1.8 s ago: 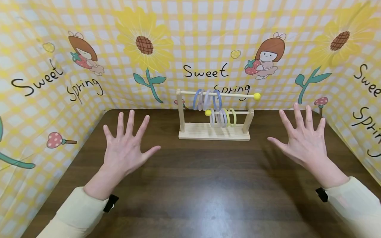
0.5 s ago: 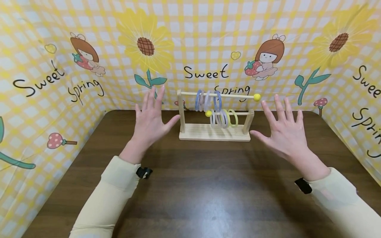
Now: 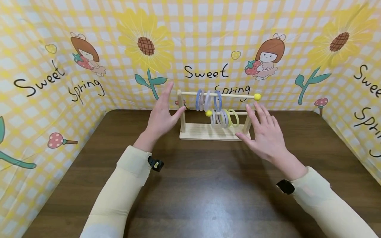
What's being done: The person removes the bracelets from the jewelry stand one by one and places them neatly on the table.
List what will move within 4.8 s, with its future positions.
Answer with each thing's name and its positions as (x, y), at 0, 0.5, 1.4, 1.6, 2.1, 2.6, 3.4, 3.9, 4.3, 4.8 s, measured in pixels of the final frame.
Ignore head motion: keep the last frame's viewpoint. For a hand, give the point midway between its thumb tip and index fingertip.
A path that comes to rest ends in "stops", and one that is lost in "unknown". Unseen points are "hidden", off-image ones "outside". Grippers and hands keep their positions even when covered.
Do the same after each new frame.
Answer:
blue bangle: (218, 101) (218, 101) (218, 100) (219, 101) (223, 102) (232, 103) (247, 103) (253, 101) (262, 101) (282, 101)
right hand: (234, 119) (220, 112) (213, 102) (214, 102) (220, 102) (231, 102) (246, 103) (253, 101) (261, 101) (283, 101)

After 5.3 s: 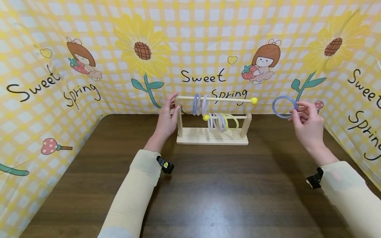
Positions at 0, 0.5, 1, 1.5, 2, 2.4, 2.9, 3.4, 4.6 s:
blue bangle: (285, 107) (277, 117) (269, 128) (264, 133) (263, 135) stops
right hand: (287, 107) (279, 114) (268, 124) (263, 128) (261, 131) (261, 134) (260, 135) (262, 122) (214, 117)

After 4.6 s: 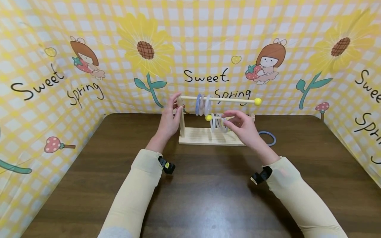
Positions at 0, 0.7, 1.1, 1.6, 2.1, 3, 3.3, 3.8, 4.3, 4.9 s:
pale lavender bangle: (207, 105) (207, 105) (208, 105) (215, 106) (225, 107) (241, 108) (247, 109) (251, 108) (253, 108) (260, 105)
right hand: (217, 118) (202, 113) (202, 113) (210, 112) (220, 112) (238, 113) (243, 113) (249, 112) (251, 111) (258, 107)

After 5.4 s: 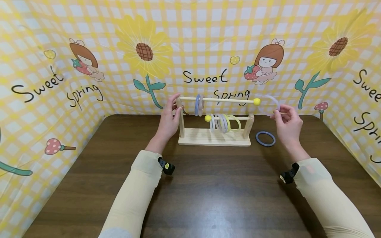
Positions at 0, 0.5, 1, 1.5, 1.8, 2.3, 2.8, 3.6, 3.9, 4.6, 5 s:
pale lavender bangle: (270, 106) (283, 113) (288, 123) (286, 132) (286, 136) (285, 137) stops
right hand: (269, 108) (284, 113) (290, 121) (286, 127) (285, 130) (283, 133) (282, 136) (276, 126) (264, 125) (224, 128) (208, 120)

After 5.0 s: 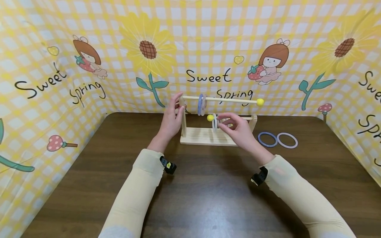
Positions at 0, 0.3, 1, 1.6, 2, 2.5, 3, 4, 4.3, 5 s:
translucent pink bangle: (204, 104) (204, 104) (204, 104) (206, 107) (211, 107) (219, 107) (229, 108) (249, 110) (254, 110) (259, 106)
right hand: (211, 120) (205, 114) (197, 114) (201, 111) (206, 111) (215, 111) (226, 111) (247, 111) (251, 111) (258, 105)

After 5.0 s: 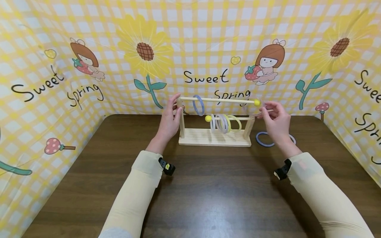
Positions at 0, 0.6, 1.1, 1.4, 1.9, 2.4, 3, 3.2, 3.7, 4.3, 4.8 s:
translucent pink bangle: (257, 106) (271, 107) (287, 115) (294, 121) (305, 128) (311, 136) (310, 143) (309, 143) (307, 142) stops
right hand: (255, 105) (271, 104) (288, 112) (295, 118) (306, 125) (310, 131) (310, 139) (309, 140) (306, 140) (304, 139) (298, 129)

